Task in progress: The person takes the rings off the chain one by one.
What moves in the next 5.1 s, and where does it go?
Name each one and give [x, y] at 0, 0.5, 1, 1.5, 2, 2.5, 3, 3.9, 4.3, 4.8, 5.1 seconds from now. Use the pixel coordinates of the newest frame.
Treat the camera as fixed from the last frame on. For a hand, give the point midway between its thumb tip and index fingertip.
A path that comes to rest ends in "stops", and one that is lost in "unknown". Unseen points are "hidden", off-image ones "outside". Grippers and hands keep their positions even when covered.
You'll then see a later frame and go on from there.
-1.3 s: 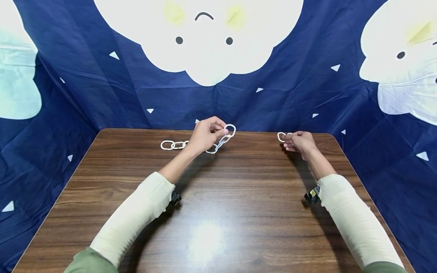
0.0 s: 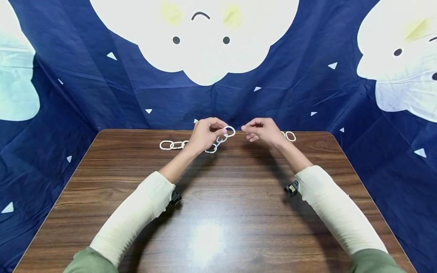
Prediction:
white oval plastic ring: [229, 131] [229, 133] [229, 133] [229, 129] [230, 127] [232, 129] [233, 134] [237, 139] [238, 139] [246, 140] [253, 141]
white oval plastic ring: [216, 144] [217, 145] [216, 146] [216, 143] [221, 143] [222, 144] [223, 142] stops
right hand: [238, 129] [225, 132] [224, 130] [226, 127] [228, 125] [229, 127] [230, 129] [234, 134] [235, 135] [242, 136] [250, 137]

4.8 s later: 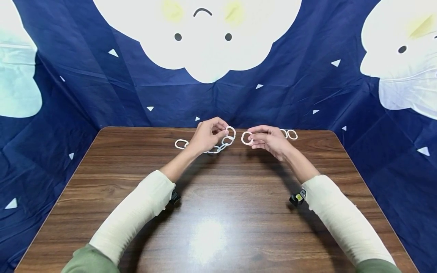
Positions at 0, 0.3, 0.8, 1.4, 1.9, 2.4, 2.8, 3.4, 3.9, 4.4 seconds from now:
white oval plastic ring: [247, 138] [254, 139] [269, 144] [283, 150] [292, 149] [301, 146] [302, 142] [302, 139] [302, 139] [301, 136]
right hand: [244, 134] [252, 136] [266, 141] [279, 146] [290, 146] [299, 142] [300, 140] [303, 137] [300, 142] [300, 140]

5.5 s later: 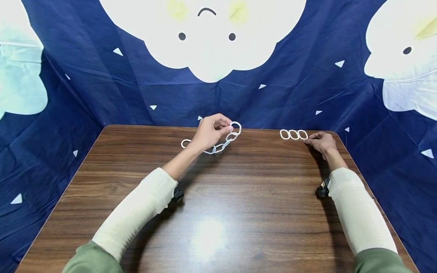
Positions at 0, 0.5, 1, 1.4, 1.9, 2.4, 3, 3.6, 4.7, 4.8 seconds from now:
left hand: [226, 126] [226, 126] [227, 126] [226, 126] [227, 126] [228, 127] [228, 126] [228, 126] [226, 137] [226, 138]
right hand: [302, 140] [306, 133] [286, 128] [269, 126] [251, 124] [238, 122] [230, 123] stops

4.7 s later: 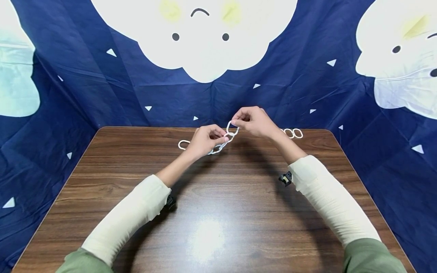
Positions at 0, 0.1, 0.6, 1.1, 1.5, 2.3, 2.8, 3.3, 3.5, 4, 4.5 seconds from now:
white oval plastic ring: [233, 127] [233, 127] [234, 129] [234, 132] [233, 130] [234, 127] [243, 133] [255, 138] [259, 139] [260, 137] [262, 135]
right hand: [227, 122] [228, 122] [229, 122] [232, 128] [232, 127] [234, 125] [242, 130] [253, 139] [256, 140] [256, 143] [258, 140]

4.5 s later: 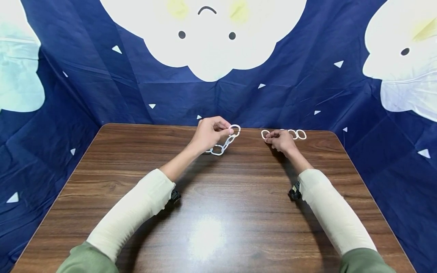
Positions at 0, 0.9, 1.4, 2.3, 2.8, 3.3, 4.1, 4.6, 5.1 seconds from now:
right hand: [261, 140] [252, 143] [256, 141] [253, 130] [243, 124] [234, 125] [227, 127] stops

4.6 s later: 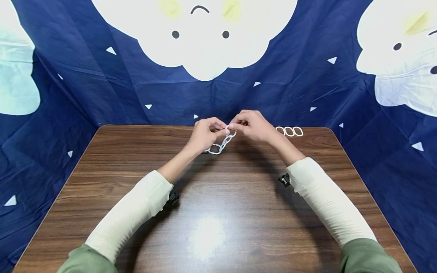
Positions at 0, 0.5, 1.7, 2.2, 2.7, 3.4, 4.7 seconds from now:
white oval plastic ring: [231, 130] [231, 130] [229, 129] [231, 131] [232, 132] [235, 133] [255, 140]
right hand: [223, 127] [225, 127] [227, 127] [230, 127] [232, 132] [236, 132] [250, 144]

